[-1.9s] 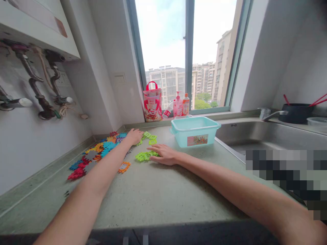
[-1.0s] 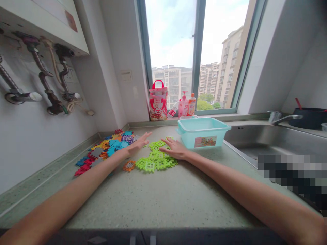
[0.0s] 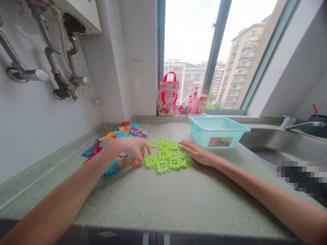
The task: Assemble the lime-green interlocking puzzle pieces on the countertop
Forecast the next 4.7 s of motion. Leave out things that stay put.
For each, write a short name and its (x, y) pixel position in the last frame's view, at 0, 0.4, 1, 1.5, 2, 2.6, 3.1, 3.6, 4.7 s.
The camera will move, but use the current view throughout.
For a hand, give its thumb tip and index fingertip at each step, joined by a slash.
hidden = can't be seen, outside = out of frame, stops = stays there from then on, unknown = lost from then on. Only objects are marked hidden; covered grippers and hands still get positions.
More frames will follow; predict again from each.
stack of lime-green puzzle pieces: (153, 162) (153, 162) (153, 162) (150, 162) (150, 159) (149, 156) stops
left hand: (141, 165)/(150, 157) (144, 153)/(152, 144) (152, 151)/(151, 147) (147, 168)/(156, 159) (149, 169)/(157, 151) (149, 162)/(152, 149) (145, 162)/(144, 156) (149, 162)/(152, 153) (149, 161)/(152, 152)
right hand: (181, 147)/(177, 144) (189, 149)/(180, 142) (190, 153)/(183, 150) (194, 158)/(184, 154) (191, 162)/(184, 157) (191, 159)/(183, 153) (190, 156)/(182, 151) (189, 156)/(182, 151) (189, 156)/(182, 148)

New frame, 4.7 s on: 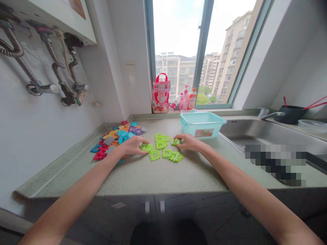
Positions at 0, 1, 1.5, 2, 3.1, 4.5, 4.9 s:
stack of lime-green puzzle pieces: (147, 148) (155, 154) (151, 147) (155, 152) (155, 152) (153, 155) (153, 155)
bunch of lime-green puzzle pieces: (173, 156) (173, 156) (173, 156) (173, 156) (173, 156) (176, 150) (175, 152)
left hand: (147, 152)/(149, 145) (158, 160)/(158, 152) (155, 153)/(154, 145) (159, 158)/(158, 150) (154, 157)/(154, 148) (158, 140)/(162, 139) (157, 142)/(158, 135)
right hand: (179, 146)/(173, 141) (170, 157)/(165, 152) (169, 153)/(165, 148) (171, 149)/(168, 143) (172, 149)/(168, 142) (176, 155)/(171, 145) (174, 132)/(171, 135)

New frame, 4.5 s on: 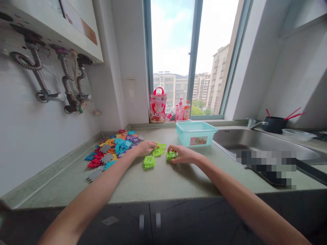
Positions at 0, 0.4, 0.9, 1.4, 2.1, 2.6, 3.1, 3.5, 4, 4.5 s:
small stack of lime-green puzzle pieces: (158, 150) (152, 146) (150, 146) (148, 146) (157, 151) (154, 147) (156, 149) (156, 150) (157, 149) (155, 147)
left hand: (155, 148)/(159, 147) (154, 149)/(155, 143) (151, 149)/(150, 145) (148, 149)/(149, 142) (159, 155)/(159, 148) (153, 151)/(153, 148) (156, 154)/(157, 150) (157, 154)/(157, 143) (159, 154)/(157, 141) (156, 152)/(153, 139)
right hand: (172, 162)/(168, 153) (170, 139)/(167, 143) (167, 148)/(167, 148) (168, 143)/(170, 148) (166, 146)/(166, 148) (160, 151)/(159, 147) (163, 149)/(159, 143) (166, 143)/(164, 143) (165, 144)/(164, 141) (171, 146)/(169, 145)

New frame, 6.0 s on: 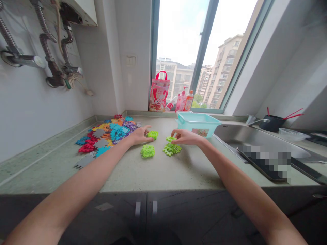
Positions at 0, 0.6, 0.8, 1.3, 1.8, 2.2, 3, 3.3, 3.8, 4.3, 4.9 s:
bunch of lime-green puzzle pieces: (172, 149) (171, 147) (170, 148) (175, 144) (162, 143) (147, 145) (147, 150) (185, 111) (192, 119) hidden hidden
small stack of lime-green puzzle pieces: (153, 135) (153, 135) (152, 135) (153, 134) (152, 134) (152, 134) (153, 135) (153, 136) (153, 137) (146, 126) (158, 122)
lime-green square puzzle piece: hidden hidden hidden hidden hidden hidden (132, 158) (132, 158) (132, 158) (129, 156) (193, 112)
left hand: (154, 140)/(151, 127) (154, 140)/(152, 128) (154, 140)/(152, 128) (154, 140)/(152, 128) (153, 140)/(152, 128) (150, 141)/(153, 130) (150, 141)/(153, 129) (157, 143)/(159, 128) (158, 140)/(155, 137) (149, 126)/(150, 124) (163, 121)/(161, 120)
right hand: (171, 143)/(172, 139) (170, 148)/(171, 143) (169, 152)/(169, 145) (175, 147)/(176, 141) (164, 149)/(163, 142) (152, 152)/(141, 145) (143, 158)/(140, 152) (179, 114)/(180, 108) (202, 93)/(213, 79) (133, 160)/(135, 154) (192, 112)/(193, 108)

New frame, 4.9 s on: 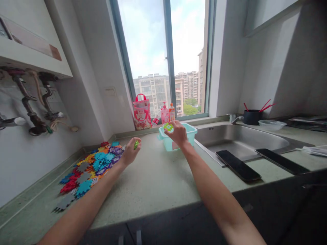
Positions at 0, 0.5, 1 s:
small stack of lime-green puzzle pieces: (136, 145) (170, 129) hidden
left hand: (140, 143)/(140, 143) (177, 128)/(173, 129) (146, 161)/(150, 151)
right hand: (166, 128)/(167, 125) (177, 130)/(179, 129) (155, 138)/(153, 128)

